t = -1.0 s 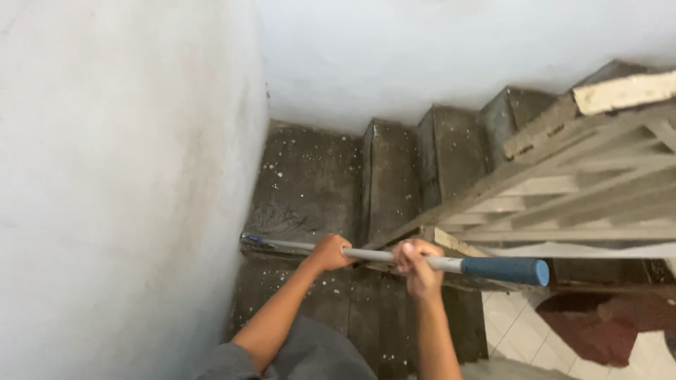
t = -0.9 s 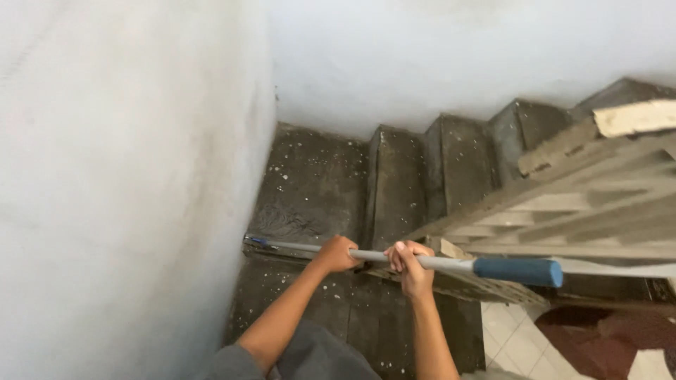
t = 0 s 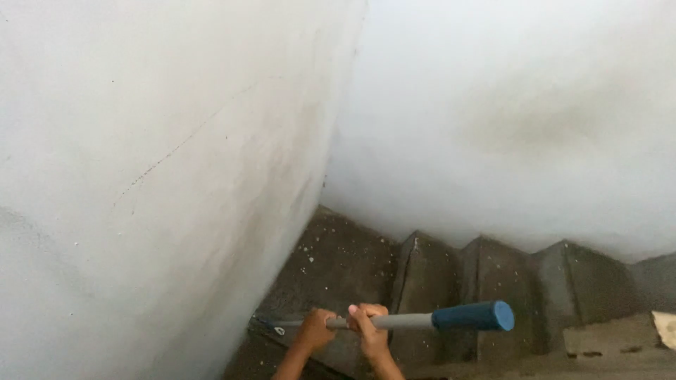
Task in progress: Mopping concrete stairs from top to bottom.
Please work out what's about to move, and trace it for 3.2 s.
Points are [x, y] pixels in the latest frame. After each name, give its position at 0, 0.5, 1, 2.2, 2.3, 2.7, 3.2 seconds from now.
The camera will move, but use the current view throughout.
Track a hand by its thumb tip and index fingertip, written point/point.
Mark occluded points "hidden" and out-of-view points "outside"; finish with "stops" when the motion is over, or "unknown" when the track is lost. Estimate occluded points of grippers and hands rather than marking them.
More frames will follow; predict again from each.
mop with grey pole and blue grip: [343, 322] [352, 314] [357, 319] [355, 366] [352, 377] outside outside
left hand: [338, 324]/[327, 326] [347, 316]/[341, 317] [357, 319]/[354, 314] [361, 342]/[351, 352] [361, 356]/[342, 362] [363, 367]/outside [324, 371]/outside
right hand: [353, 307]/[364, 328] [366, 295]/[375, 315] [384, 298]/[394, 317] outside outside outside outside

